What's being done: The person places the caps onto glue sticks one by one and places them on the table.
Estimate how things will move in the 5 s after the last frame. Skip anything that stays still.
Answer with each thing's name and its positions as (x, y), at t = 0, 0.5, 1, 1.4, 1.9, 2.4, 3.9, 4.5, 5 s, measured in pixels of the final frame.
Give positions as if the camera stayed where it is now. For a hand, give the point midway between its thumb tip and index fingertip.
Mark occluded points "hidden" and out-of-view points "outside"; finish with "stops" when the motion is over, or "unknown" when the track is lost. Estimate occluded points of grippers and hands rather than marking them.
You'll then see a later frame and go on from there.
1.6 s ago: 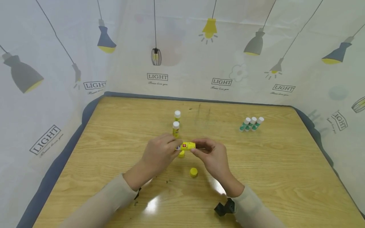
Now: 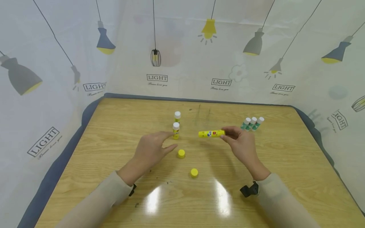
yellow glue stick: (211, 134) (227, 130) (234, 127) (238, 126) (239, 125) (239, 125) (241, 123) stops
left hand: (176, 139) (174, 137) (172, 136) (172, 136) (172, 137) (172, 136) (174, 130) (176, 129) (177, 129)
right hand: (220, 132) (233, 126) (237, 123) (240, 121) (240, 119) (240, 118) (229, 126) (225, 126) (218, 128)

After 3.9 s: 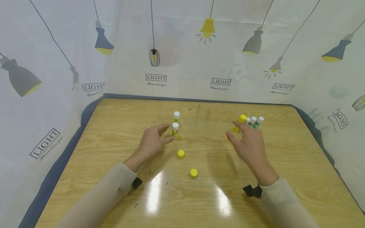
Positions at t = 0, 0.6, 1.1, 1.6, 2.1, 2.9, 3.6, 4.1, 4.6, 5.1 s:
right hand: (228, 126) (224, 126) (217, 129) (215, 131) (213, 134) (202, 142) (192, 158) (190, 168) (191, 173) (193, 167)

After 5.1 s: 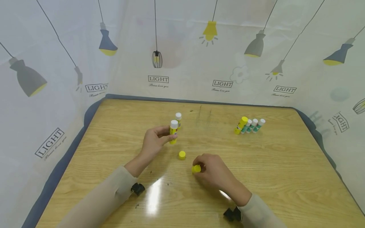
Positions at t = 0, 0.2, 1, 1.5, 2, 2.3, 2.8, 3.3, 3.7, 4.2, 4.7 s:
yellow glue stick: (173, 132) (174, 133) (175, 135) (175, 137) (176, 137) (175, 138) (178, 139) (179, 140) (181, 141) stops
yellow glue stick cap: (196, 169) (198, 164) (202, 150) (203, 146) (203, 142) (203, 141) (201, 140) (200, 141) (198, 142) (196, 143) (195, 143)
left hand: (176, 131) (177, 131) (178, 134) (178, 137) (178, 137) stops
right hand: (194, 168) (195, 163) (200, 149) (202, 145) (202, 142) (203, 141) (201, 140) (200, 141) (198, 141) (196, 142) (195, 142)

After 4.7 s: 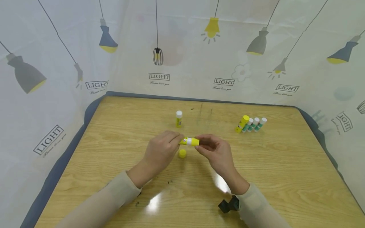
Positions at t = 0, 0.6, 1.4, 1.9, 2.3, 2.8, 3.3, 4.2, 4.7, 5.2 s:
yellow glue stick: (184, 141) (185, 142) (187, 143) (188, 143) (187, 144) (188, 143) (188, 142) (193, 137) (202, 133) (212, 130)
yellow glue stick cap: (195, 142) (195, 142) (195, 144) (195, 145) (195, 145) (195, 144) (195, 143) (205, 138) (214, 134) (222, 130)
right hand: (195, 141) (195, 142) (195, 143) (195, 143) (195, 143) (195, 143) (195, 142) (205, 137) (213, 133) (221, 129)

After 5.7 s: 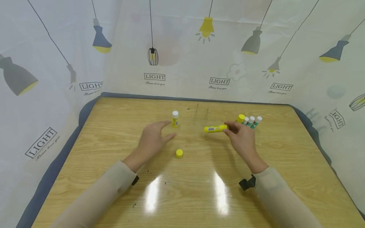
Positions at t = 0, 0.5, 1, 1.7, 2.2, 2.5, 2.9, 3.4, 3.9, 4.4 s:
yellow glue stick: (215, 129) (222, 126) (229, 126) stops
yellow glue stick cap: (224, 127) (230, 122) (233, 120) stops
left hand: (175, 128) (172, 125) (173, 124) (173, 121) (175, 118) (177, 118) stops
right hand: (222, 126) (228, 122) (231, 120) (230, 119) (230, 119) (231, 119) (231, 122) (228, 127) (226, 130) (223, 132)

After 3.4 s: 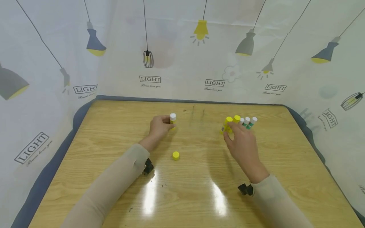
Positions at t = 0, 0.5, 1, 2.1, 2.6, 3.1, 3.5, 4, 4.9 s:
yellow glue stick: (172, 122) (172, 122) (172, 122) (169, 123) (167, 127) (165, 129) (164, 130) (161, 130) (163, 135)
yellow glue stick cap: (176, 155) (176, 155) (176, 155) (176, 155) (176, 155) (176, 155) (175, 155) (177, 154) (182, 139)
left hand: (175, 121) (175, 121) (174, 121) (173, 122) (170, 126) (169, 128) (167, 129) (165, 130) (166, 136)
right hand: (224, 128) (222, 131) (219, 133) (210, 135) (199, 139) (184, 146) (175, 153) (176, 152) (182, 137)

